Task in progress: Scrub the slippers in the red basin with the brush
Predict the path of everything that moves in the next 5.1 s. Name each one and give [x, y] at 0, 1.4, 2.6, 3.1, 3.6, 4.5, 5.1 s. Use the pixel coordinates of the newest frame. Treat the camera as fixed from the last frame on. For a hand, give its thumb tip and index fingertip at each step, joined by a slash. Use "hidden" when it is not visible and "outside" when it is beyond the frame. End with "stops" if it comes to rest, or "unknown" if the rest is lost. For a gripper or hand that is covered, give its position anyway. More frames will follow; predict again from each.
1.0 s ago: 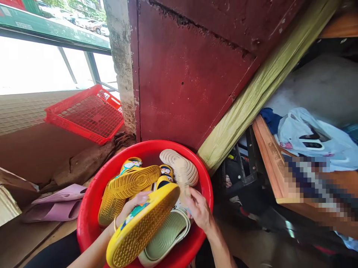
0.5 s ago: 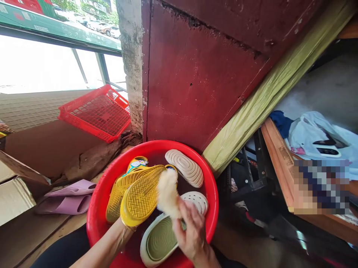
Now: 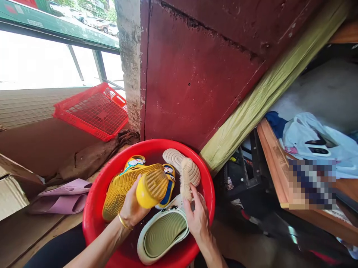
wooden scrub brush: [186, 181] [186, 182] [185, 184] [176, 187] [172, 181] [177, 192] [187, 194]
yellow cartoon slipper with grey lining: [152, 188] [156, 185] [170, 187] [168, 189] [164, 188] [165, 188] [169, 183]
left hand: [148, 178]/[156, 178] [164, 197]/[162, 202] [162, 198]/[167, 191] [154, 209]/[160, 192] [159, 202]/[161, 190] [158, 206]/[158, 193] [161, 193]/[161, 183]
right hand: [188, 199]/[191, 185] [189, 199]/[188, 185] [193, 200]/[191, 190] [187, 200]/[179, 191] [180, 196]/[176, 186] [182, 203]/[177, 197] [192, 202]/[187, 193]

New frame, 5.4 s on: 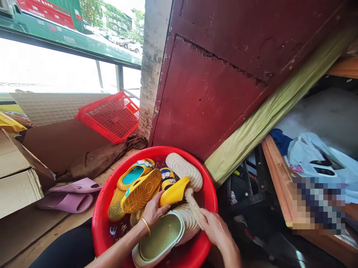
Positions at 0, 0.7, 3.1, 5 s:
wooden scrub brush: [192, 204] [170, 192] [182, 194] [154, 200]
yellow cartoon slipper with grey lining: [175, 192] [176, 194] hidden [156, 200]
right hand: [201, 214]/[196, 207] [183, 207]/[180, 196] [187, 210]/[182, 202] [169, 222]/[166, 207]

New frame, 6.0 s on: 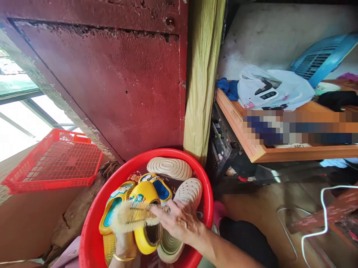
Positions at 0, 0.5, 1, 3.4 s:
wooden scrub brush: [134, 215] [162, 192] [188, 164] [166, 188]
yellow cartoon slipper with grey lining: [146, 212] [150, 211] [187, 174] [191, 187]
off-white clog with ribbed sole: [181, 214] [181, 214] [179, 225] [159, 220]
left hand: [130, 202]/[141, 194] [131, 205]/[148, 194] [173, 226]/[173, 212] [147, 223]/[155, 211]
right hand: [161, 219]/[152, 207] [167, 216]/[166, 191] [198, 180]/[197, 167] [178, 203]/[170, 195]

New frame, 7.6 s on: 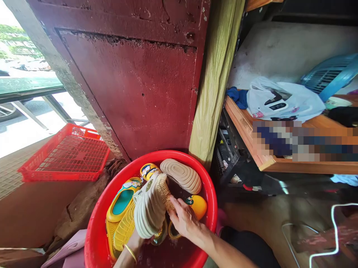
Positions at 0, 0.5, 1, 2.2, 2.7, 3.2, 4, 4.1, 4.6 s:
wooden scrub brush: [165, 195] [166, 191] [166, 192] [160, 194] [160, 193] [160, 192] [165, 188] [169, 186] [166, 189]
off-white clog with ribbed sole: hidden [150, 201] [149, 203] [149, 199] [147, 196] [144, 197] [144, 196] [146, 197] [142, 196]
right hand: [172, 211]/[168, 197] [171, 209]/[169, 195] [172, 209]/[171, 195] [169, 212]/[163, 198] [168, 212]/[162, 201] [169, 211]/[164, 199] [172, 209]/[167, 197] [175, 206]/[172, 195] [173, 207]/[168, 194]

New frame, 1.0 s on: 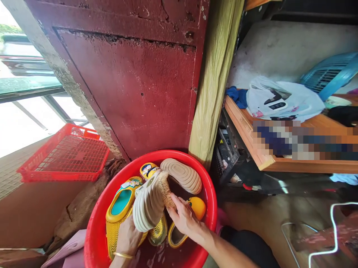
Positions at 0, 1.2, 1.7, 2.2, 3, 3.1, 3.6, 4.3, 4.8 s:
wooden scrub brush: [166, 191] [160, 193] [159, 193] [160, 192] [165, 188] [168, 186] [166, 188] [144, 211] [151, 201]
off-white clog with ribbed sole: [149, 203] [149, 199] [146, 196] [144, 197] [144, 196] [145, 196] [142, 196] [154, 194] [155, 200]
left hand: [147, 216]/[146, 217] [156, 215]/[155, 202] [144, 207]/[144, 196] [136, 206]/[140, 195] [135, 204]/[139, 195] [135, 204]/[141, 194] [130, 204]/[136, 192] [153, 223]/[155, 215] [156, 218]/[156, 202]
right hand: [172, 209]/[171, 194] [169, 211]/[163, 198] [168, 212]/[161, 201] [169, 210]/[163, 199] [172, 208]/[167, 197] [175, 206]/[172, 194] [172, 206]/[168, 194] [164, 221]/[153, 210] [169, 215]/[160, 204]

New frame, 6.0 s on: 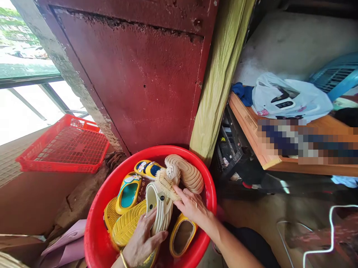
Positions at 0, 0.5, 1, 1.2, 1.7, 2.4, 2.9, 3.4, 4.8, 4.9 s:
wooden scrub brush: [168, 185] [161, 196] [167, 188] [167, 186] [168, 182] [175, 182] stops
off-white clog with ribbed sole: [162, 200] [162, 200] [159, 203] [160, 204] [161, 211] [165, 212] stops
left hand: [164, 235]/[161, 215] [162, 223]/[160, 212] [160, 224]/[161, 213] [163, 224]/[163, 214] [166, 225]/[166, 223] [162, 216]/[165, 213] [161, 216]/[161, 207] stops
right hand: [177, 202]/[173, 186] [179, 209]/[168, 193] [180, 204]/[170, 188] [183, 200]/[175, 185] [180, 198]/[175, 182] [184, 199]/[179, 183] stops

